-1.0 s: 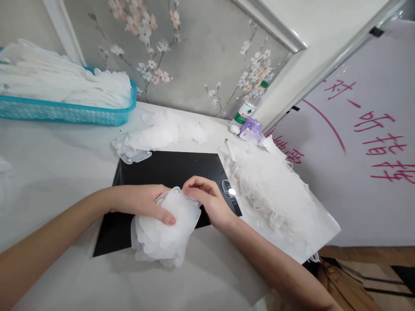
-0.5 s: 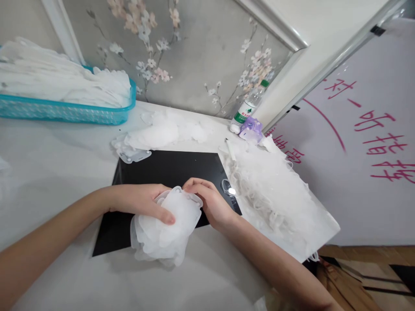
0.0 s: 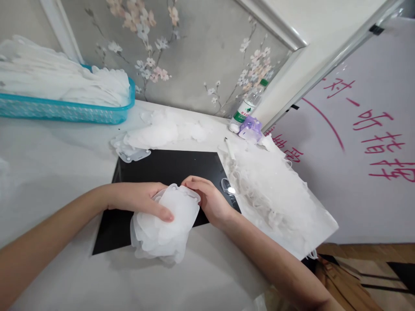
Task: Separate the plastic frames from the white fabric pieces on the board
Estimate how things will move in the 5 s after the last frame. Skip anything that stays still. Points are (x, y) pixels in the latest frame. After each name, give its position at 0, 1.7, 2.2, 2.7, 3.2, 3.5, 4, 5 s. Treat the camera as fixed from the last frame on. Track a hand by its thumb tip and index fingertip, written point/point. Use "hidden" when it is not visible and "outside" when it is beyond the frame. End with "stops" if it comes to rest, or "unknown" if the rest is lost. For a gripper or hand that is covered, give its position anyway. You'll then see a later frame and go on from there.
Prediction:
thick stack of white fabric pieces: (165, 224) outside outside outside stops
left hand: (174, 223)/(175, 218) (33, 61)/outside (1, 43)/outside outside outside (17, 73)/outside outside outside
right hand: (186, 184)/(186, 192) (167, 183)/(169, 196) (168, 185)/(169, 195) (167, 187)/(168, 195) (168, 188)/(168, 196) (167, 190)/(168, 197) stops

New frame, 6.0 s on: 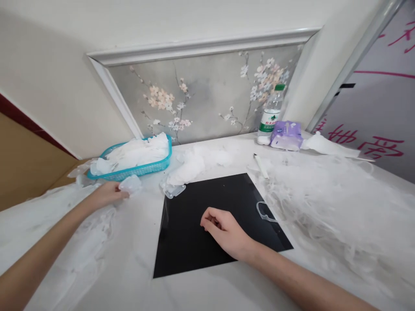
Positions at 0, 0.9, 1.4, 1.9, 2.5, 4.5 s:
long pile of white fabric pieces with plastic frames: (182, 174) (182, 174) (182, 174) (182, 174) (185, 170) (191, 206)
right hand: (202, 222)/(205, 230) (204, 222)/(205, 229) (204, 223)/(205, 229) (204, 222)/(205, 229) (205, 222)/(204, 227) (214, 207)/(216, 213)

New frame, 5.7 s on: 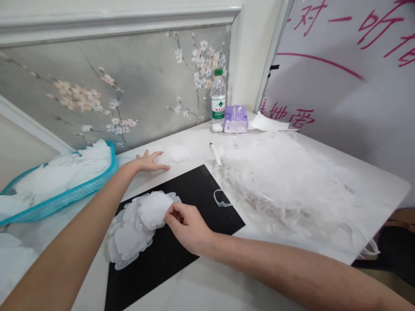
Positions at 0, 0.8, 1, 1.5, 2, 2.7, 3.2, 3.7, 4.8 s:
long pile of white fabric pieces with plastic frames: (138, 225) (124, 254) stops
small heap of white fabric pieces: (178, 153) (178, 153) (178, 153) (170, 153) (180, 181) (174, 199) (174, 199) (174, 199) hidden
loose bunch of framed white pieces: hidden (175, 205) (186, 205) stops
few translucent white pieces: hidden hidden hidden hidden hidden (169, 147) (184, 143) (173, 137) (168, 197)
right hand: (168, 219)/(170, 224) (154, 274)/(158, 276) (152, 284)/(159, 285) (149, 272)/(161, 267) (155, 273)/(160, 271) (140, 280)/(156, 270) unknown

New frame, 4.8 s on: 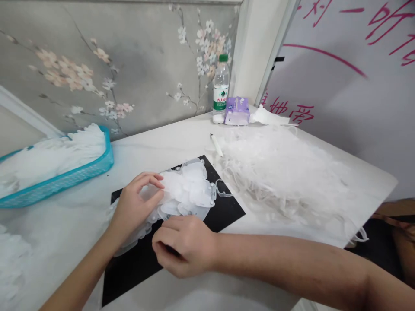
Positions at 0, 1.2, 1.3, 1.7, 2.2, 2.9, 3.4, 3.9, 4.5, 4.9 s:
flat stack of white fabric pieces: hidden (152, 200) (152, 200) (151, 201) (144, 209) (139, 200) (155, 214) (153, 204) (150, 203) (150, 203)
left hand: (164, 188)/(161, 190) (130, 193)/(147, 185) (128, 191)/(146, 184) (126, 188)/(143, 181) (143, 205)/(138, 194) (133, 195)/(128, 176) (146, 193)/(160, 190) (142, 195)/(150, 184) (142, 196)/(145, 178) (144, 195)/(150, 189)
right hand: (158, 249)/(160, 254) (174, 213)/(176, 223) (173, 214)/(175, 223) (173, 212)/(175, 221) (168, 219)/(167, 223) (199, 174)/(195, 178) (199, 179)/(194, 179) (184, 195)/(177, 194) (182, 191)/(181, 192) (186, 182)/(184, 187)

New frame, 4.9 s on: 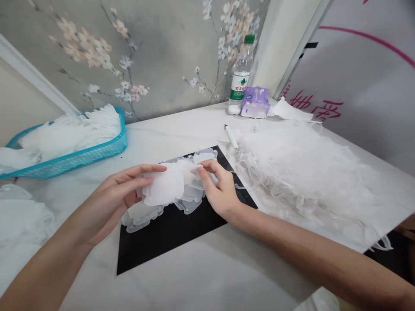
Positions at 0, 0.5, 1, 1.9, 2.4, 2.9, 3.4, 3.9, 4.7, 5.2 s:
flat stack of white fabric pieces: (163, 184) (167, 190) (167, 193) (169, 199) (141, 177) (162, 182) (170, 182) (166, 183) (163, 185) hidden
left hand: (159, 175)/(163, 171) (170, 201)/(172, 173) (170, 202)/(167, 167) (173, 202)/(172, 174) (144, 192)/(139, 152) (163, 182)/(152, 157) (171, 190)/(167, 165) (155, 193)/(162, 168) (159, 184)/(160, 165) unknown
right hand: (200, 168)/(197, 173) (190, 186)/(182, 163) (186, 188)/(181, 163) (212, 149)/(205, 162) (199, 164)/(203, 149) (209, 161)/(202, 160) (204, 189)/(190, 180) (196, 174)/(197, 172) (178, 194)/(184, 190) (262, 137)/(248, 134)

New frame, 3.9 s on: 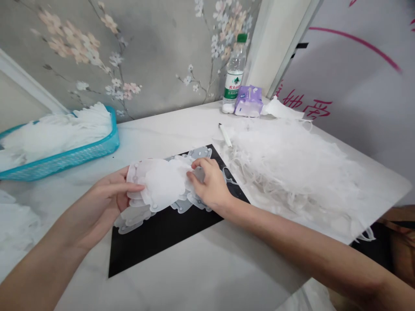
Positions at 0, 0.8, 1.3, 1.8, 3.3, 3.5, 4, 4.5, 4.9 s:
flat stack of white fabric pieces: (159, 183) (155, 185) hidden hidden (155, 188) (157, 187) (167, 196) stops
left hand: (147, 193)/(155, 168) (151, 184)/(153, 165) unknown
right hand: (190, 173)/(191, 171) (171, 193)/(177, 190) (255, 136)/(242, 133) (195, 189)/(191, 165) (182, 192)/(171, 191) (178, 197)/(172, 197) (187, 181)/(185, 176) (190, 175)/(194, 170) (195, 166)/(196, 171)

